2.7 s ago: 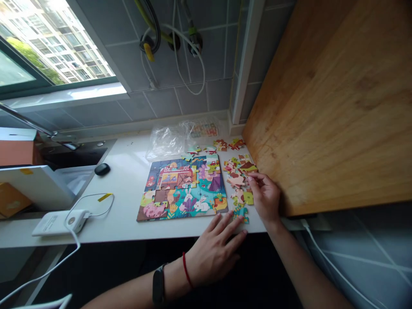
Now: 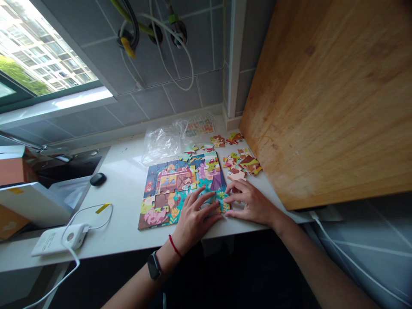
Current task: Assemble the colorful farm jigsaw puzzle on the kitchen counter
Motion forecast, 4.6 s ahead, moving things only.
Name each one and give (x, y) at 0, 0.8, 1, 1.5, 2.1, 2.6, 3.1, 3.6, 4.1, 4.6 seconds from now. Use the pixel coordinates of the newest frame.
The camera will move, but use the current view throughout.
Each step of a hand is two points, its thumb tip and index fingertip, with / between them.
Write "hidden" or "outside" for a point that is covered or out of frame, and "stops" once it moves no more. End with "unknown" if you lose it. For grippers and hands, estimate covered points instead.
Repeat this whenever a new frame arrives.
left hand: (220, 214)/(220, 204) (220, 213)/(222, 207) (219, 213)/(221, 207) (219, 212)/(220, 205) (208, 218)/(214, 210) (145, 230)/(134, 209) (142, 229)/(133, 211) (144, 225)/(141, 210) (142, 226)/(145, 212) (141, 229)/(143, 214)
right hand: (226, 213)/(224, 204) (229, 212)/(225, 206) (228, 211)/(226, 205) (236, 206)/(224, 205) (236, 204)/(223, 203) (232, 204)/(223, 204) (230, 204)/(222, 204) (229, 204)/(223, 204) stops

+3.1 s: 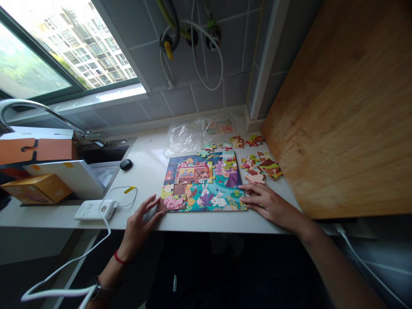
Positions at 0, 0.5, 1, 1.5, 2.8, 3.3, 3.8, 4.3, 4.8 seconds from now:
left hand: (162, 213)/(155, 196) (164, 210)/(162, 197) (161, 211)/(165, 199) (161, 213)/(164, 200) (161, 155)/(169, 157) (163, 160)/(170, 164) stops
right hand: (247, 204)/(238, 202) (246, 203)/(239, 203) (245, 201)/(240, 202) (244, 201)/(239, 202) (259, 186)/(258, 181) (247, 175)/(248, 168) (257, 153)/(253, 143) (257, 146)/(250, 137) (258, 145)/(253, 136)

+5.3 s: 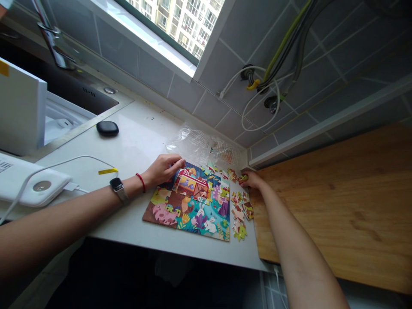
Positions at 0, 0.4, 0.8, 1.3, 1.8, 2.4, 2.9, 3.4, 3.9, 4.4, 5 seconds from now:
red and orange barn roof puzzle piece: (243, 179) (244, 178) (225, 174) (192, 172) (185, 164) (189, 161) stops
yellow-green and brown puzzle piece: hidden (251, 177) (233, 180) (203, 180) (205, 185) (200, 183) (180, 200) (175, 202) (175, 203) stops
left hand: (184, 161)/(182, 169) (184, 162)/(182, 170) (185, 164)/(183, 171) (189, 171)/(185, 177) (184, 165)/(177, 174) (186, 160)/(181, 170) stops
right hand: (240, 186)/(240, 176) (242, 177)/(248, 182) (229, 178)/(230, 177) (202, 179)/(200, 177) (206, 180)/(209, 177) (204, 181)/(207, 172) (184, 196)/(185, 190) (179, 198)/(178, 192) (181, 197)/(179, 192) (186, 201)/(183, 198) (184, 202)/(182, 198)

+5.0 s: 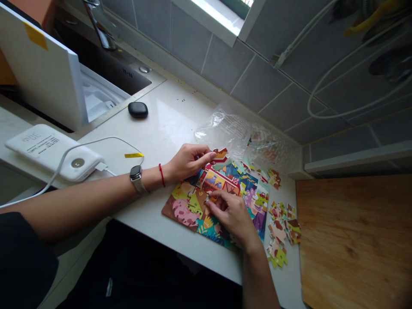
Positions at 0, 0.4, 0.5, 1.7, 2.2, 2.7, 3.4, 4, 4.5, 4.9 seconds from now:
red and orange barn roof puzzle piece: (220, 156) (220, 156) (220, 155) (220, 157) (218, 152) (203, 140) hidden hidden hidden hidden
yellow-green and brown puzzle piece: (197, 203) (199, 203) (201, 201) (205, 193) (207, 186) (212, 181) (218, 183) (217, 186) (215, 181) (212, 182)
joined puzzle section with pink pig: (184, 210) (184, 210) (187, 211) (191, 209) (193, 209) (194, 209) (194, 208) (196, 207) (192, 215) (192, 216)
left hand: (216, 155)/(211, 165) (216, 155)/(210, 165) (216, 154)/(209, 166) (216, 155)/(210, 165) (215, 150)/(210, 160) (204, 141)/(199, 152) (198, 146)/(188, 150) (183, 222)/(188, 190) (174, 227)/(187, 207) (176, 227)/(190, 209)
right hand: (208, 202)/(207, 197) (209, 203)/(208, 198) (211, 201)/(209, 196) (207, 203)/(206, 185) (212, 197)/(208, 185) (212, 191)/(215, 177) (216, 190)/(219, 185) (217, 199)/(219, 180) (213, 193)/(214, 178) (210, 193)/(213, 178)

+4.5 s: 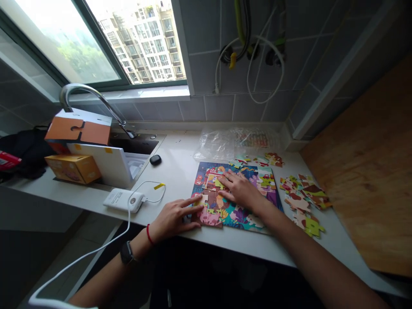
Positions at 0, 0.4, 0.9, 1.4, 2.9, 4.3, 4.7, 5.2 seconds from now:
joined puzzle section with pink pig: (210, 214) (210, 214) (210, 214) (210, 214) (210, 213) (204, 209) stops
left hand: (198, 225)/(203, 208) (199, 224)/(205, 208) (199, 223)/(205, 207) (199, 223)/(206, 208) (198, 221)/(205, 207) (193, 218)/(198, 202) (194, 219)/(198, 203) (194, 180)/(195, 175)
right hand: (220, 192)/(218, 180) (218, 192)/(216, 181) (216, 193)/(214, 182) (214, 195)/(214, 183) (208, 192)/(205, 189) (215, 190)/(212, 188) (219, 195)/(214, 185) (222, 195)/(215, 180)

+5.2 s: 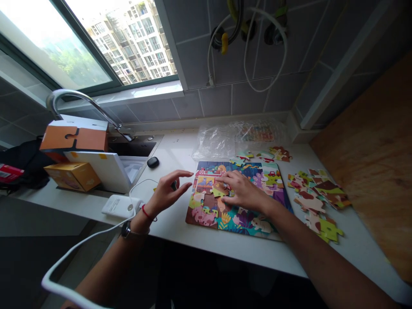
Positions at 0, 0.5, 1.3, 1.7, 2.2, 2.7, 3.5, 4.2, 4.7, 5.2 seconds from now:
yellow-green and brown puzzle piece: (220, 190) (217, 189) (207, 194) (203, 202) stops
left hand: (190, 183)/(192, 178) (208, 165)/(208, 172) (206, 166)/(207, 173) (207, 167)/(207, 173) (208, 168)/(208, 174) (208, 169)/(209, 175) (209, 169)/(210, 175) (208, 169)/(210, 174) (195, 158)/(209, 157) (192, 157)/(212, 160)
right hand: (223, 197)/(215, 181) (222, 198)/(215, 185) (216, 195)/(215, 194) (211, 202)/(209, 201) (211, 202)/(208, 198) (210, 205)/(205, 198) (209, 206)/(205, 203) (214, 195)/(206, 191) (208, 199)/(207, 175) (214, 187)/(211, 175)

